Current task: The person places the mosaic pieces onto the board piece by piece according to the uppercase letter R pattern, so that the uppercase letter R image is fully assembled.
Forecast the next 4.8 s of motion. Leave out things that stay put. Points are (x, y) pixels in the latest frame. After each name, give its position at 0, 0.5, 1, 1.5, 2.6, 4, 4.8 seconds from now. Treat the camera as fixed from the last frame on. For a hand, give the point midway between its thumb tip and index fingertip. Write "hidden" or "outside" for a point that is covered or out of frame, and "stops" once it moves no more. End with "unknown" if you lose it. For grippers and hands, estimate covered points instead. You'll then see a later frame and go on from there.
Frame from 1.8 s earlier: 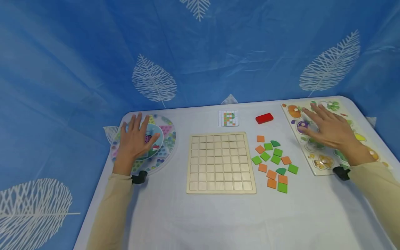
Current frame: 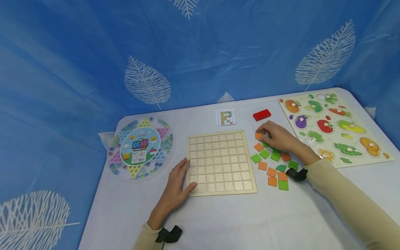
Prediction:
orange square tile: (259, 136) (257, 136) (255, 138) (256, 138) (255, 138) (206, 145) (207, 145)
left hand: (195, 172) (199, 180) stops
right hand: (260, 137) (259, 137) (257, 140) (257, 140) (256, 140) (207, 146) (208, 147)

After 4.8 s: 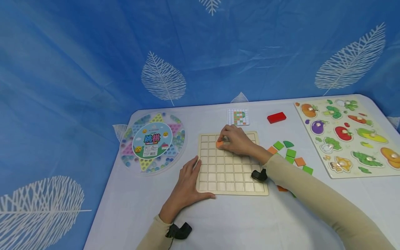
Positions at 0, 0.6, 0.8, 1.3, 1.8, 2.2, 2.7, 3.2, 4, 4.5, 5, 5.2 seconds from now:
right hand: (221, 146) (221, 147) (221, 147) (221, 147) (221, 147) (247, 146) (268, 160) stops

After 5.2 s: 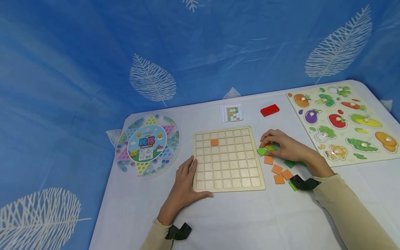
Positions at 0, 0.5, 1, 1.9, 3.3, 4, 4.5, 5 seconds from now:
light green square tile: (262, 151) (257, 148) (227, 141) (222, 141) hidden (222, 141) stops
right hand: (264, 153) (259, 150) (231, 143) (225, 143) unknown

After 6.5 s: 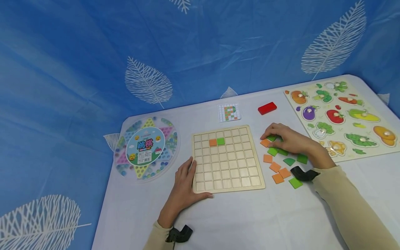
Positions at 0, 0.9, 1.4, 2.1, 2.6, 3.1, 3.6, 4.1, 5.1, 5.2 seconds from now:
orange square tile: (266, 143) (264, 142) (264, 142) (264, 142) (261, 138) (233, 138) (229, 139) stops
right hand: (266, 144) (265, 143) (265, 143) (265, 143) (263, 140) (236, 139) (230, 140) stops

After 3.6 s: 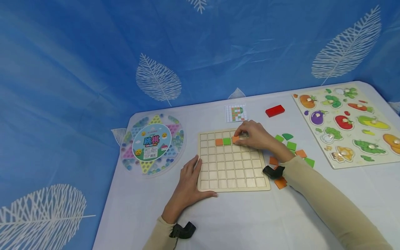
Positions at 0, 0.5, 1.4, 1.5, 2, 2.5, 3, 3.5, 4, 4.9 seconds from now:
light green square tile: (281, 153) (281, 153) (281, 153) (281, 153) (281, 153) (281, 153) (281, 153) (281, 153) (282, 153) (273, 147)
right hand: (237, 141) (236, 142) (236, 142) (236, 142) (236, 142) (236, 142) (241, 141) (273, 147) (282, 155) (275, 149)

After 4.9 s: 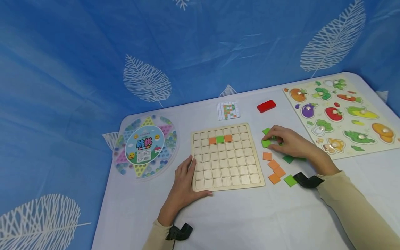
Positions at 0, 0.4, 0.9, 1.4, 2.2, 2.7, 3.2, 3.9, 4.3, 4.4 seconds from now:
dark green quarter-circle tile: hidden hidden hidden hidden (280, 130) (279, 130) (276, 130) (253, 133) (237, 136) (236, 136)
right hand: (268, 145) (268, 144) (268, 144) (267, 145) (282, 131) (281, 131) (276, 132) (251, 135) (237, 138) (236, 138)

